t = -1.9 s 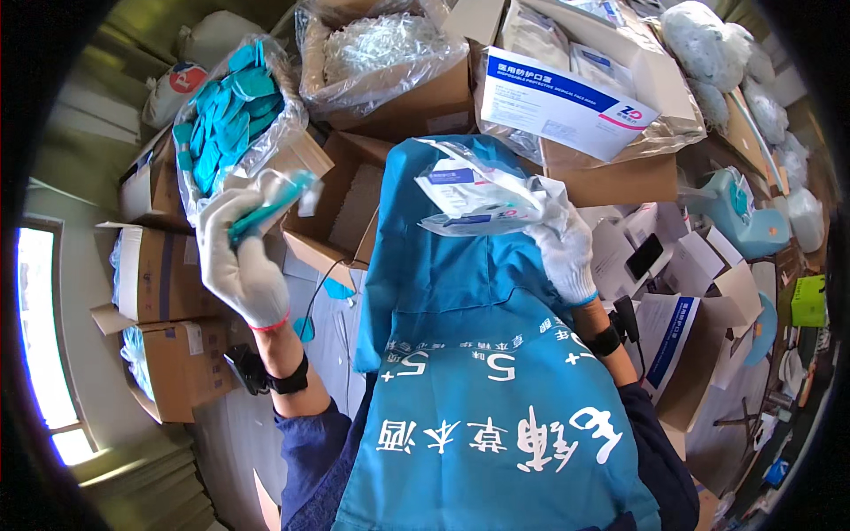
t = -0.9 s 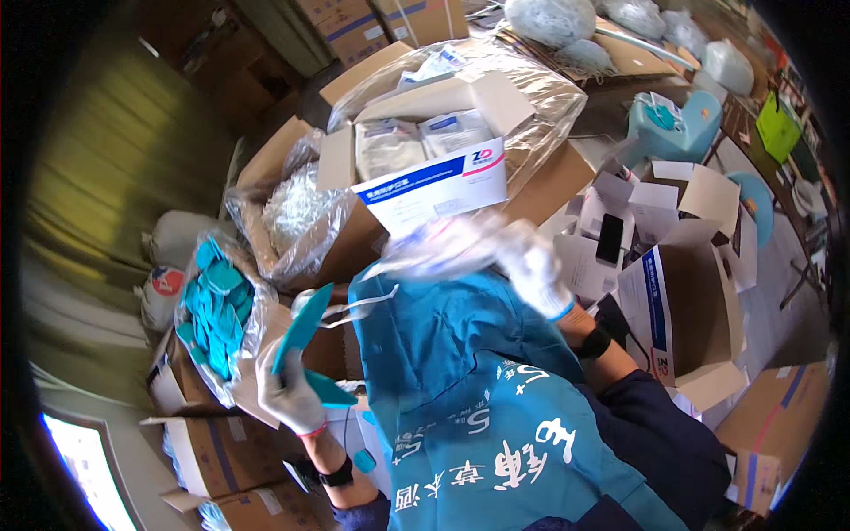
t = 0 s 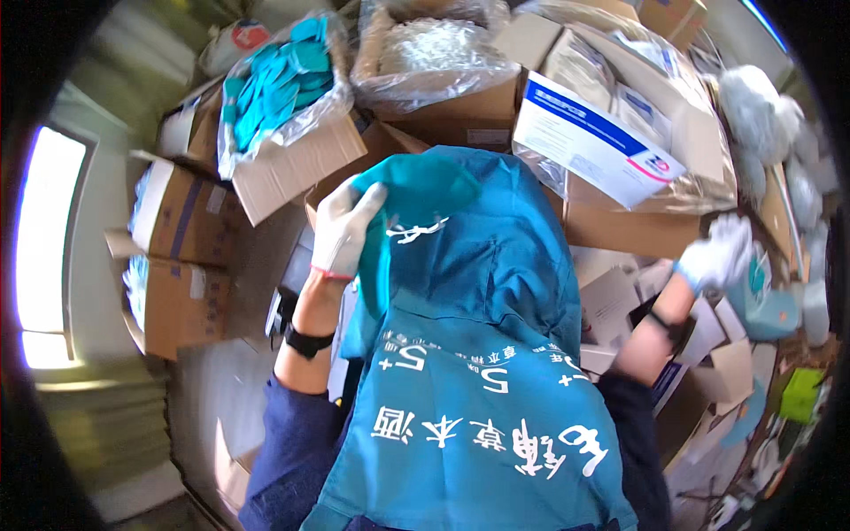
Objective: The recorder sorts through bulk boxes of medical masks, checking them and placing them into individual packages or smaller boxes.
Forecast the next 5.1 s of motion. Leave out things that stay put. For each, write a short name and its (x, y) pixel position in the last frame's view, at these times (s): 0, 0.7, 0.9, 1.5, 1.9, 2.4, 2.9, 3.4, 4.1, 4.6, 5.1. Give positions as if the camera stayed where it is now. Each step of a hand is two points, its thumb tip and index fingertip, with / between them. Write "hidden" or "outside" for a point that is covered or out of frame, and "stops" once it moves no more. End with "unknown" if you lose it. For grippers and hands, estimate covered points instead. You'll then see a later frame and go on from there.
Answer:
teal folded mask: (375, 263) (439, 261) (447, 228) (459, 176) (436, 177) (306, 208) (411, 213) (419, 181) (440, 232) (388, 216) hidden
teal folded mask: (420, 181) (476, 172) (472, 164) (480, 157) (439, 159) (310, 199) (419, 185) (428, 159) (437, 219) (386, 200) hidden
bunch of white ear straps: hidden hidden hidden (460, 226) (435, 292) (469, 313) (432, 303) (422, 288) (457, 305) (500, 287) (496, 278)
left hand: (378, 191)/(383, 189) (399, 213)/(422, 207) (406, 182)/(421, 176) (424, 158)/(431, 166) (407, 145)/(410, 159) (283, 191)/(294, 193) (425, 205)/(439, 225) (390, 167)/(396, 162) (415, 190)/(414, 204) (363, 200)/(361, 202) (325, 94)/(346, 96)
right hand: (729, 216)/(730, 208) (509, 198)/(500, 196) (502, 195)/(495, 187) (451, 204)/(447, 207) (457, 233)/(450, 257) (506, 268)/(499, 275) (438, 210)/(437, 198) (427, 224)/(422, 242) (471, 305)/(473, 303) (525, 258)/(516, 276) (519, 247)/(519, 239)

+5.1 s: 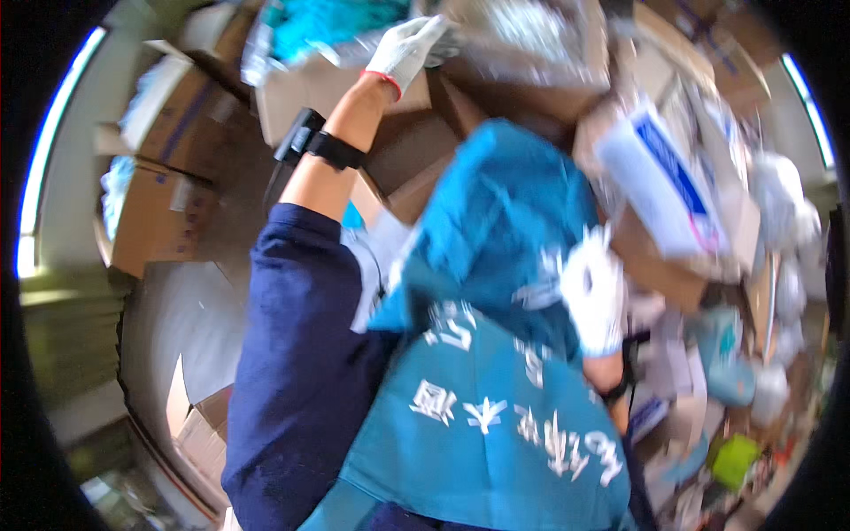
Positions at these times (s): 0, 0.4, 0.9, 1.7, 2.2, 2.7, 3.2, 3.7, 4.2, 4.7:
bunch of white ear straps: (547, 281) (564, 256) (560, 263) (573, 243) (542, 257) (538, 254) (541, 253) (537, 341) (613, 298) (576, 260)
left hand: (444, 24)/(458, 36) (547, 191)/(562, 232) (560, 246)/(562, 244) (551, 221)/(538, 238) (546, 252)/(535, 256) (530, 264)/(528, 257) (530, 261)/(525, 258) (505, 387)/(502, 372) (415, 165)/(424, 190) (565, 223)/(572, 270)
right hand: (579, 261)/(583, 254) (624, 212)/(615, 225) (617, 219)/(606, 226) (639, 231)/(621, 228) (556, 237)/(546, 242) (547, 253)/(544, 254) (552, 256)/(550, 251) (530, 376)/(559, 397) (676, 240)/(667, 250) (657, 200)/(662, 239)

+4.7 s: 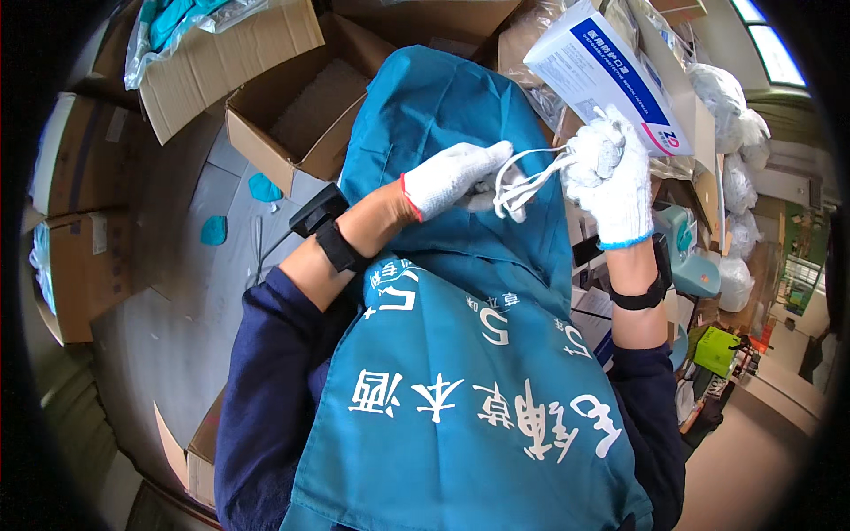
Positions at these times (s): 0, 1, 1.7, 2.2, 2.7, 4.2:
bunch of white ear straps: (527, 179) (503, 184) (571, 308) (481, 113) (379, 64) hidden
white and blue mask pouch: hidden hidden hidden hidden (623, 29) (660, 38)
left hand: (510, 141)/(525, 191) (504, 200)/(485, 224) (446, 291)/(440, 292) (332, 81)/(320, 84) (386, 56)/(399, 61) (647, 14)/(643, 7)
right hand: (610, 105)/(621, 146) (494, 196)/(498, 171) (584, 239)/(585, 253) (493, 126)/(489, 109) (490, 141)/(459, 137) (503, 166)/(491, 165)

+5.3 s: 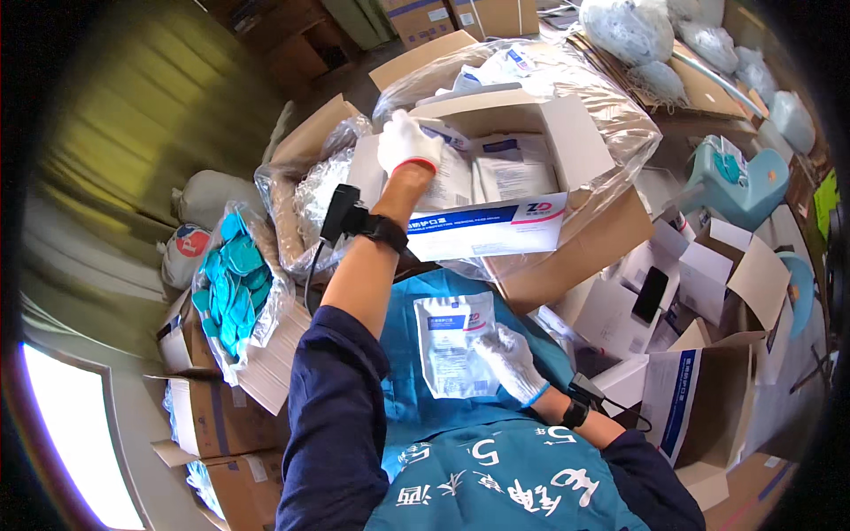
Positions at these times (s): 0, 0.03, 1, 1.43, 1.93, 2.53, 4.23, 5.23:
white and blue mask pouch: (456, 345) (456, 345) (434, 360) (386, 374) (428, 392) (442, 389) (443, 379) (444, 342)
white and blue mask pouch: (445, 170) (445, 168) (389, 323) hidden hidden hidden hidden (388, 351)
teal folded mask: hidden hidden hidden hidden hidden hidden (345, 334) (367, 349)
left hand: (438, 136)/(406, 121) (435, 131)/(408, 120) (369, 377)/(355, 330) (395, 349)/(384, 341) (442, 371)/(428, 339) (438, 378)/(442, 377) (364, 438)/(367, 427) (338, 361)/(352, 357)
right hand: (479, 341)/(476, 336) (478, 342)/(475, 336) (455, 326)/(466, 311) (444, 354)/(450, 341) (445, 355)/(440, 345) (440, 353)/(452, 349) (438, 325)/(438, 331) (448, 393)/(441, 349)

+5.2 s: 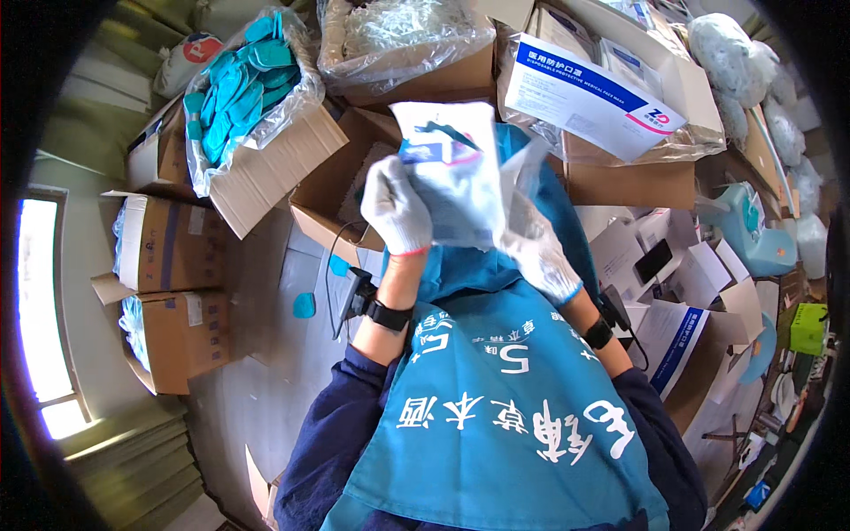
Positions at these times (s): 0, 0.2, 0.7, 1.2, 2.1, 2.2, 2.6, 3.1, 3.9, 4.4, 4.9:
white and blue mask pouch: (521, 186) (516, 170) (538, 175) (664, 137) hidden hidden hidden hidden hidden hidden hidden
white and blue mask pouch: (449, 173) (476, 190) (474, 196) (611, 156) hidden hidden hidden hidden hidden hidden hidden
teal folded mask: (369, 188) (370, 193) (370, 193) (370, 193) (370, 193) (370, 193) hidden hidden (383, 188) (374, 196) (435, 174)
teal folded mask: hidden hidden (484, 209) (360, 197) (305, 176) (320, 192) (372, 194) (393, 219) (405, 198) (359, 227) (406, 202)
left hand: (385, 162)/(399, 167) (406, 173)/(443, 196) (468, 222)/(475, 204) (323, 186)/(324, 163) (289, 189)/(284, 183) (304, 196)/(298, 189) (350, 188)/(357, 192) (369, 219)/(376, 229) (385, 196)/(385, 203) (355, 205)/(355, 200) (399, 177)/(391, 156)
right hand: (499, 245)/(496, 198) (518, 223)/(512, 208) (526, 226)/(520, 213) (650, 202)/(656, 196) (690, 135)/(689, 139) (700, 144)/(698, 146) (612, 215)/(608, 209) (551, 217)/(547, 215) (555, 223)/(550, 222) (535, 202)/(531, 202) (456, 158)/(454, 125)

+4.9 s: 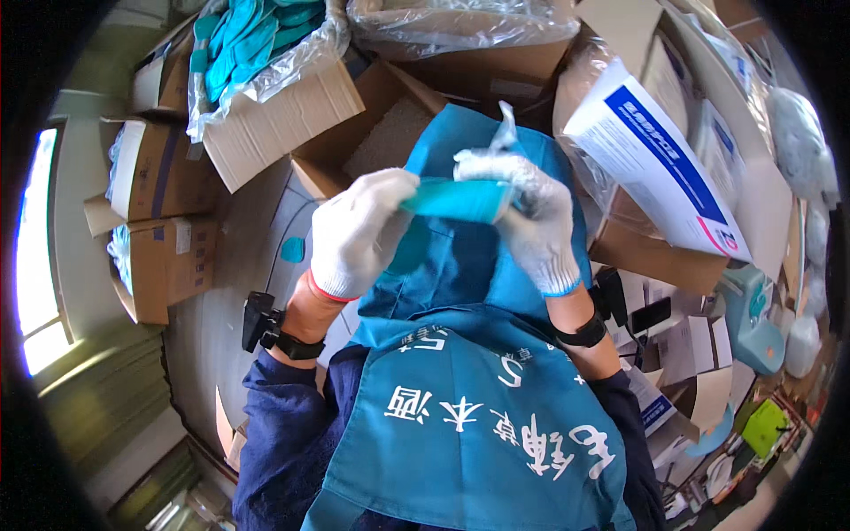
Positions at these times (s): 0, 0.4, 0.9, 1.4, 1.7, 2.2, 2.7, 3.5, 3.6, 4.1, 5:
teal folded mask: (456, 199) (547, 178) (574, 177) (573, 177) (553, 214) (429, 141) (495, 156) (498, 189) (497, 182) (457, 340) (405, 252)
teal folded mask: (409, 247) (449, 276) (432, 230) (475, 256) (438, 213) (414, 172) (477, 192) (472, 214) (462, 205) (413, 314) (385, 224)
bunch of white ear straps: hidden hidden hidden hidden hidden hidden (478, 277) (459, 293) (455, 311) (433, 171) (453, 154)
left hand: (409, 208)/(404, 184) (417, 230)/(431, 229) (362, 189)/(372, 185) (435, 227)/(461, 206) (406, 208)/(415, 196) (375, 183)/(394, 145) (437, 194)/(463, 176) (440, 197)/(456, 175) (435, 193)/(454, 175) (401, 287)/(405, 286) (415, 249)/(419, 246)
right hand: (486, 198)/(497, 154) (572, 213)/(565, 202) (588, 228)/(580, 205) (594, 231)/(592, 213) (560, 264)/(572, 252) (512, 280)/(532, 255) (591, 222)/(562, 181) (489, 271)/(481, 268) (486, 282)/(479, 275) (424, 144)/(440, 148) (435, 166)/(443, 163)

